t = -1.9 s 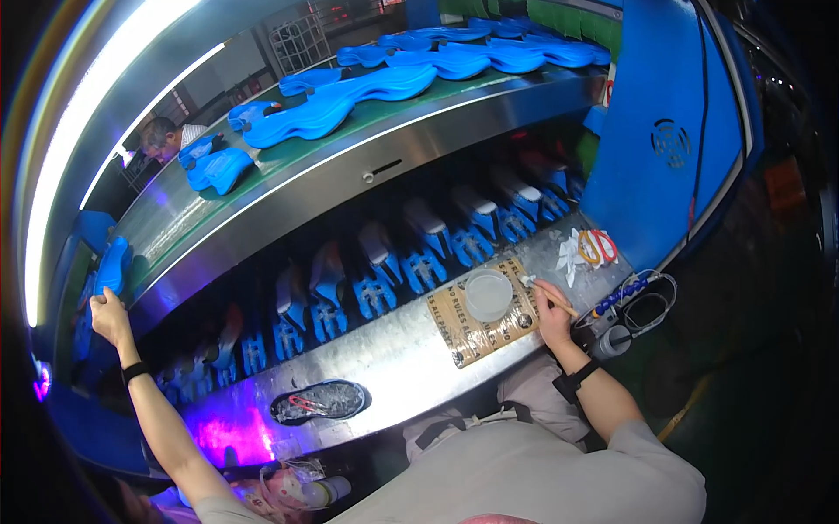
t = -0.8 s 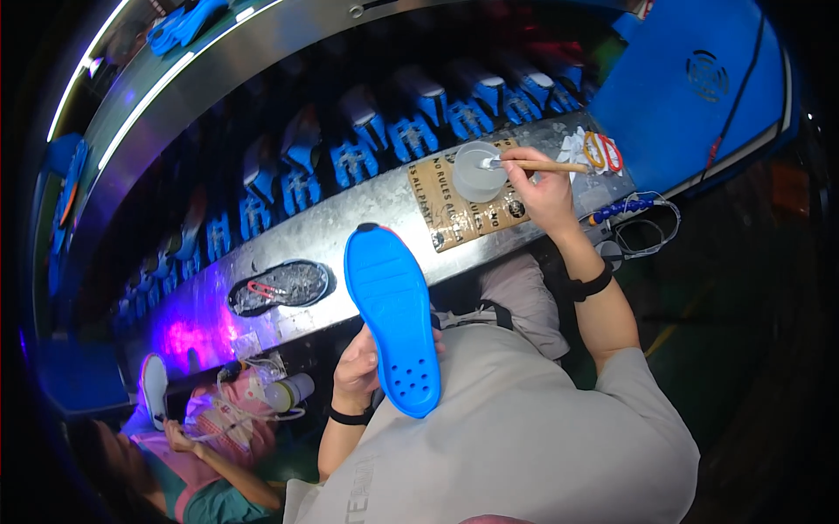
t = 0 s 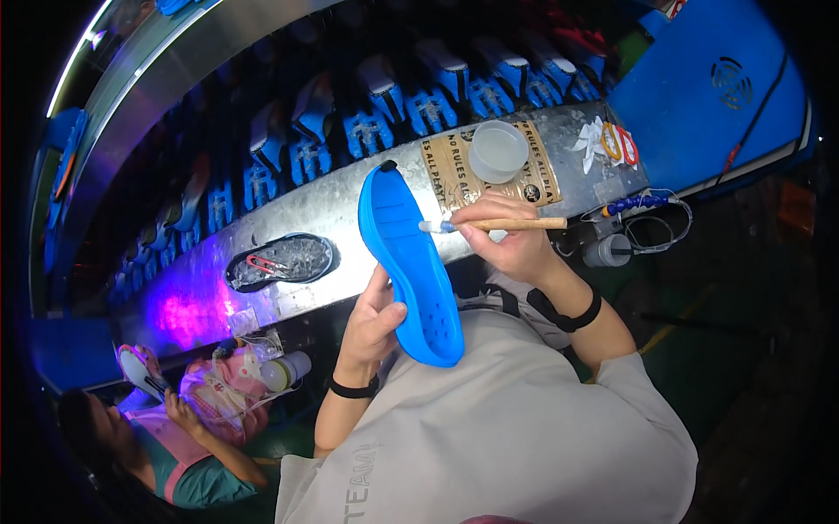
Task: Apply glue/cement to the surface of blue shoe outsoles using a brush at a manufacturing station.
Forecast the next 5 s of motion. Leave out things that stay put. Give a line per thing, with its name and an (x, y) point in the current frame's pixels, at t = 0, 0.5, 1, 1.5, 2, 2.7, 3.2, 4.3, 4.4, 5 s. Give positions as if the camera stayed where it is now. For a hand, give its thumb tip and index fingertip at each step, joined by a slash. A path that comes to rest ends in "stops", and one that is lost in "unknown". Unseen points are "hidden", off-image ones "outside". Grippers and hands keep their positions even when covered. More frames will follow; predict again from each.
wooden-handled glue brush: (496, 224) (501, 199) (498, 247) (506, 267) (566, 184) (575, 175) (577, 187) (580, 166) (582, 163) (554, 142)
blue shoe outsole: (410, 265) (413, 270) (399, 266) (385, 261) (357, 241) (108, 29) (148, 24) stops
blue shoe outsole: hidden hidden hidden hidden (70, 151) (70, 151) (70, 151) (103, 102) (105, 103) (302, 229)
right hand: (466, 228)/(462, 222) (465, 202)/(461, 197) (465, 254)/(462, 252) (470, 277)/(466, 275) (554, 176)/(548, 157) (561, 163)/(557, 152) (564, 174)/(561, 161) (562, 157)/(558, 151) (561, 154)/(557, 149) (522, 145)/(519, 142)

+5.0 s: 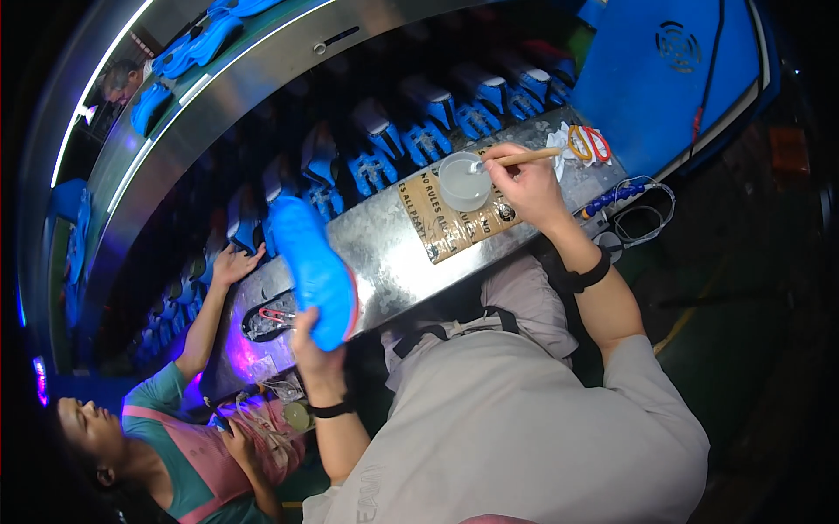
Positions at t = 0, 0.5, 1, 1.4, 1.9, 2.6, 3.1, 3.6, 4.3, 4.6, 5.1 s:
wooden-handled glue brush: (516, 159) (481, 222) (450, 235) (460, 261) (459, 247) (476, 281) (474, 278) (566, 194) (566, 204) (564, 210) (559, 190)
blue shoe outsole: (312, 269) (369, 272) (380, 267) (371, 264) (377, 264) (352, 261) (346, 258) (343, 252) (142, 95) stops
blue shoe outsole: hidden hidden hidden hidden hidden hidden hidden (66, 237) (66, 237) (74, 229) (86, 240)
left hand: (309, 309)/(315, 286) (384, 318)/(382, 276) (410, 329)/(392, 273) (395, 325)/(383, 273) (404, 329)/(390, 269) (393, 335)/(363, 269) (387, 334)/(357, 266) (309, 339)/(360, 256) (96, 224)/(73, 242) (86, 256)/(81, 265) (83, 292)/(90, 298)
right hand: (488, 168)/(487, 165) (455, 233)/(448, 228) (425, 240)/(420, 233) (433, 267)/(429, 264) (431, 249)/(427, 245) (446, 294)/(443, 292) (441, 288)/(436, 286) (547, 184)/(542, 169) (551, 191)/(548, 181) (548, 197)/(545, 186) (542, 184)/(539, 177)

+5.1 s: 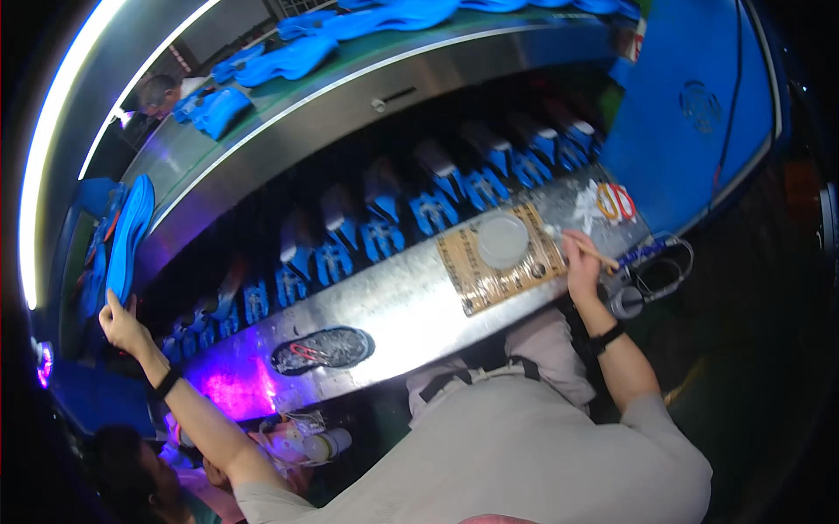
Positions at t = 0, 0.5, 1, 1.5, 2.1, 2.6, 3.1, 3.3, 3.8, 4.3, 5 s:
wooden-handled glue brush: (583, 246) (530, 231) (528, 267) (493, 305) (496, 293) (504, 336) (512, 344) (559, 293) (579, 237) (575, 241) (547, 212)
blue shoe outsole: (130, 240) (415, 392) (425, 354) (426, 347) (427, 353) (416, 347) (402, 339) (391, 327) (293, 223) (186, 130) (186, 130)
left hand: (112, 287)/(119, 294) (348, 341)/(356, 323) (419, 382)/(429, 343) (423, 380)/(427, 336) (418, 389)/(430, 344) (413, 390)/(414, 339) (393, 378)/(399, 331) (362, 350)/(397, 328) (207, 301)/(276, 262) (376, 297)/(403, 273) (494, 362)/(484, 350)
right hand: (568, 241)/(565, 235) (518, 241)/(518, 240) (505, 274)/(500, 270) (470, 310)/(466, 305) (471, 297)/(464, 292) (478, 348)/(473, 345) (485, 357)/(477, 353) (533, 292)/(524, 276) (570, 232)/(567, 220) (565, 232)/(562, 222) (542, 212)/(540, 201)

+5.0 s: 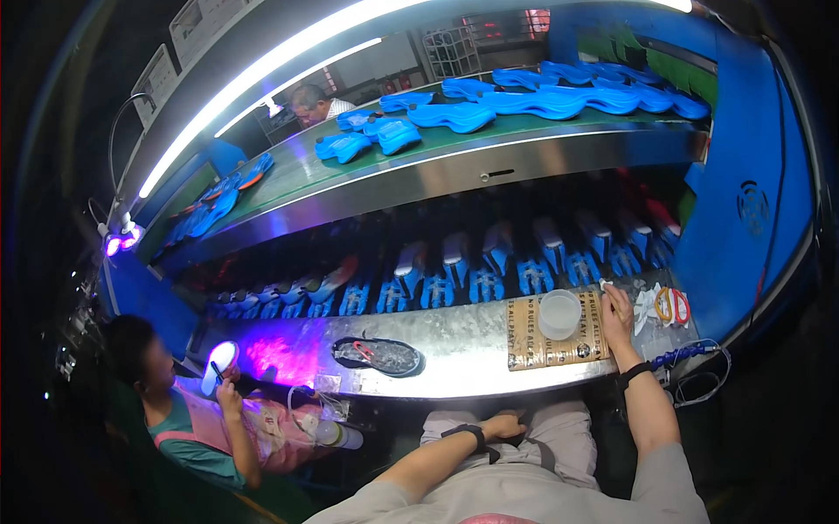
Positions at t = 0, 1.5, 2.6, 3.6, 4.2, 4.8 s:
left hand: (526, 427)/(521, 415) (535, 455)/(533, 452) (570, 414)/(568, 415) (529, 433)/(525, 433) (520, 451)/(521, 447) (525, 457)/(525, 452)

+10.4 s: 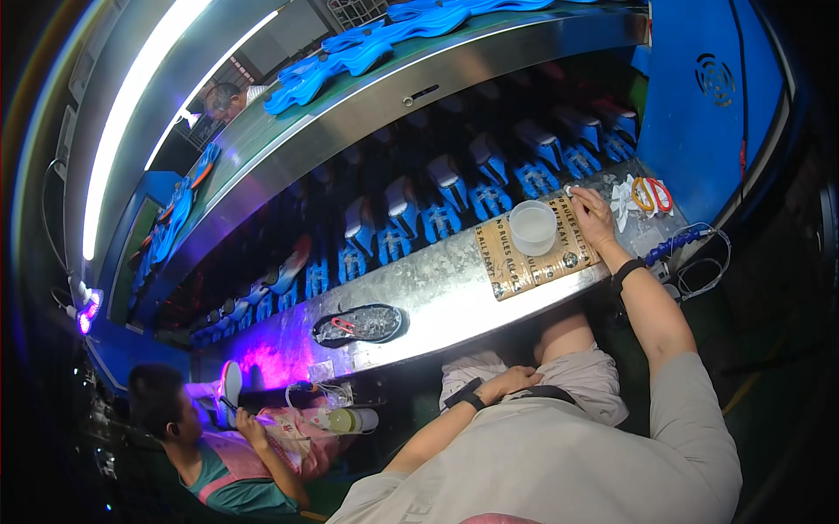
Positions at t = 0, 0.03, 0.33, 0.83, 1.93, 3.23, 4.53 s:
left hand: (540, 381)/(539, 378) (540, 381)/(539, 378) (539, 386)/(538, 378) (541, 378)/(536, 377) (542, 376)/(536, 378) (526, 365)/(524, 357) (457, 408)/(453, 408)

